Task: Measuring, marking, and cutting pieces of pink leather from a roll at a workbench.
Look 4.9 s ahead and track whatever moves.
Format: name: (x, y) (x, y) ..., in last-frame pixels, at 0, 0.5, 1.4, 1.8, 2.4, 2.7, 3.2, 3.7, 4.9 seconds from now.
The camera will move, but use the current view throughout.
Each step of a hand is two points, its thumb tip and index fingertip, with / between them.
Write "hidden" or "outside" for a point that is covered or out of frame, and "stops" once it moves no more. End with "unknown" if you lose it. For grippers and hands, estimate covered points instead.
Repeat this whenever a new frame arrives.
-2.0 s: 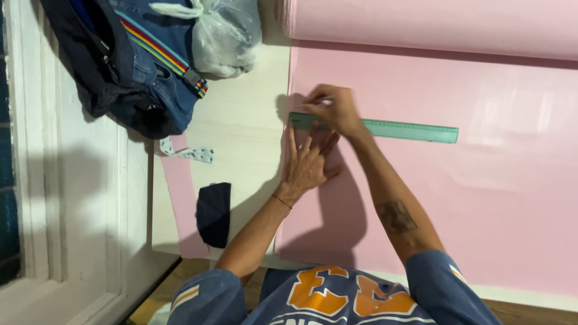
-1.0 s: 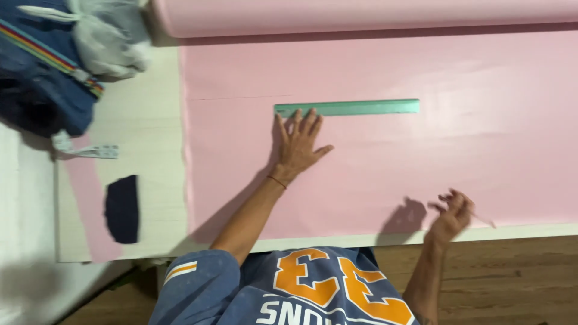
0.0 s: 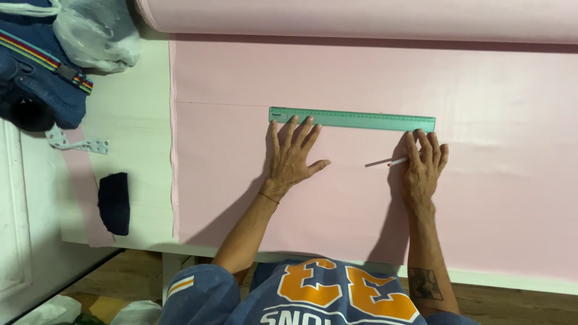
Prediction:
green plastic ruler: (352, 119) (355, 120) (364, 119) (361, 117) (359, 124) (349, 128) (346, 136) (344, 139) (377, 126)
pen with red end: (404, 160) (404, 161) (320, 104) (320, 101) (433, 136) (402, 205) (362, 233) (377, 232) (437, 160)
left hand: (331, 162)/(321, 126) (332, 162)/(324, 125) (327, 164)/(316, 148) (323, 160)/(316, 144) (332, 165)/(324, 130) (328, 164)/(321, 135) (320, 170)/(317, 144) (323, 178)/(314, 147) (355, 172)/(344, 133)
right hand: (406, 149)/(406, 133) (405, 149)/(410, 132) (303, 106)/(308, 100) (305, 107)/(308, 100) (420, 125)/(426, 124) (393, 198)/(397, 197) (348, 225)/(351, 224) (365, 221)/(362, 215) (447, 152)/(444, 135)

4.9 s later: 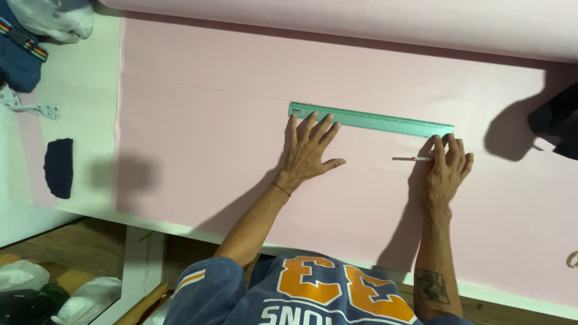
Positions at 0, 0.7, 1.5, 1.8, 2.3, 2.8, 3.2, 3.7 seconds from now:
pen with red end: (424, 159) (426, 160) (426, 160) (427, 159) (449, 139) (336, 97) (388, 112) (510, 153)
left hand: (346, 163)/(339, 124) (346, 157)/(341, 120) (347, 156)/(341, 119) (346, 155)/(341, 119) (347, 151)/(342, 116) (340, 157)/(327, 138) (348, 155)/(342, 119) (350, 162)/(346, 128)
right hand: (435, 153)/(433, 135) (432, 149)/(436, 135) (434, 149)/(437, 136) (433, 148)/(436, 134) (441, 128)/(438, 115) (319, 98)/(327, 94) (372, 111)/(377, 106) (499, 138)/(502, 135)

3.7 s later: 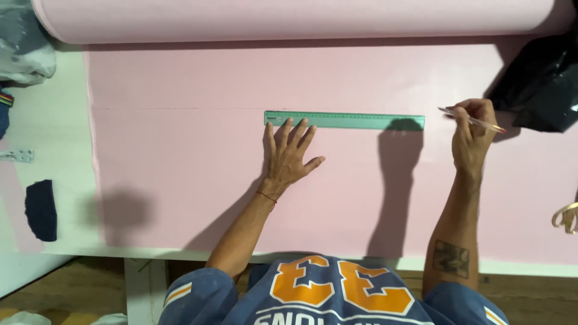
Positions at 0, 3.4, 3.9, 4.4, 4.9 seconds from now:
pen with red end: (471, 120) hidden hidden outside hidden
large black plastic bag: (540, 86) (529, 314) outside outside outside
left hand: (326, 159)/(314, 127) outside outside outside outside

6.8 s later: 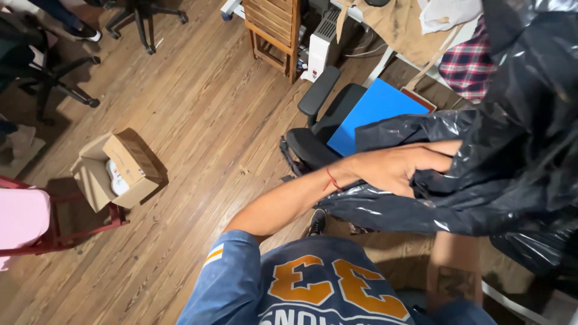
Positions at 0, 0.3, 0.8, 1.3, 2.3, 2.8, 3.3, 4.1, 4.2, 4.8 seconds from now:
pen with red end: hidden hidden hidden (433, 111) (247, 203) (202, 321) outside outside outside outside
large black plastic bag: (501, 153) (469, 133) (380, 158) (341, 184) hidden hidden hidden hidden hidden hidden
left hand: (432, 207)/(465, 188) (418, 162)/(433, 140) (356, 153)/(351, 118) (335, 210)/(337, 171) (280, 309)/(261, 299) outside outside outside outside outside
right hand: (411, 145)/(417, 133) (428, 133)/(436, 115) (445, 128)/(453, 111) (417, 112)/(419, 103) (242, 212)/(236, 209) outside outside outside outside outside

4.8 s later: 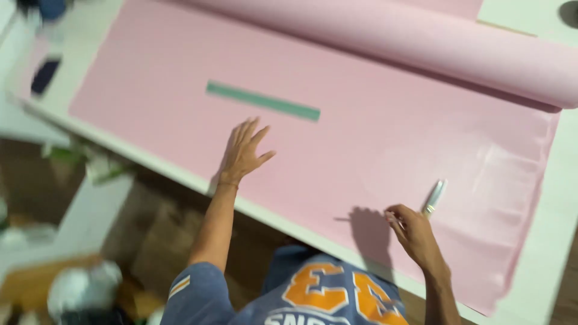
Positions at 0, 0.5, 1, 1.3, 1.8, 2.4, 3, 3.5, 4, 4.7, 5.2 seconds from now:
green plastic ruler: (264, 101) (327, 127) (353, 134) (353, 133) (350, 130) (357, 128) (364, 131) (358, 128) (359, 135) (418, 153) (413, 149)
pen with red end: (397, 219) (398, 182) (398, 146) (402, 144) (405, 140) (401, 108) (315, 72) (389, 99) (472, 165) (492, 182) (499, 179)
left hand: (275, 152)/(267, 126) (313, 151)/(314, 120) (305, 126)/(305, 100) (307, 125)/(306, 98) (309, 124)/(307, 97) (314, 123)/(310, 94) (316, 123)/(307, 103) (317, 125)/(313, 95) (320, 139)/(319, 107) (402, 166)/(399, 136) (407, 166)/(405, 136)
right hand: (386, 217)/(385, 214) (377, 182)/(382, 167) (403, 139)/(404, 124) (404, 132)/(409, 121) (407, 128)/(410, 117) (403, 90)/(389, 98) (303, 75)/(307, 71) (377, 103)/(379, 98) (463, 156)/(474, 154) (496, 182)/(494, 171) (503, 181)/(508, 167)

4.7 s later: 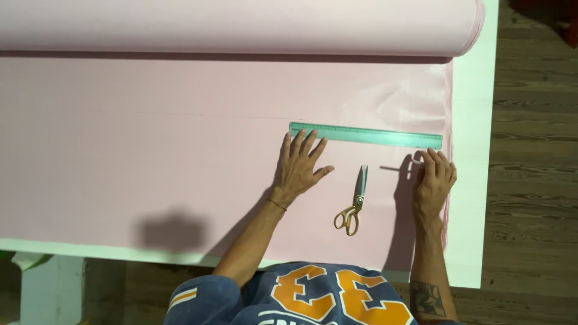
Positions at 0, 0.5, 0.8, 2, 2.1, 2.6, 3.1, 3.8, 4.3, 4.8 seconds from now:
green plastic ruler: (366, 135) (374, 132) (374, 132) (375, 132) (376, 130) (379, 128) (380, 126) (379, 132) (323, 157) (224, 176)
pen with red end: (421, 163) (429, 157) (429, 158) (371, 135) (392, 137) (340, 116) (330, 112) (501, 130) (541, 184) (373, 185)
left hand: (335, 169)/(325, 139) (341, 167)/(331, 138) (340, 168)/(331, 137) (341, 166)/(333, 138) (341, 165)/(333, 137) (345, 163)/(332, 138) (346, 161)/(329, 142) (345, 169)/(337, 137) (294, 187)/(280, 163) (205, 200)/(189, 191)
right hand: (424, 162)/(421, 152) (432, 158)/(434, 144) (433, 158)/(435, 144) (367, 136)/(365, 136) (391, 138)/(389, 139) (328, 117)/(333, 113) (318, 115)/(323, 112) (486, 132)/(492, 125) (539, 178)/(520, 183) (356, 204)/(373, 202)

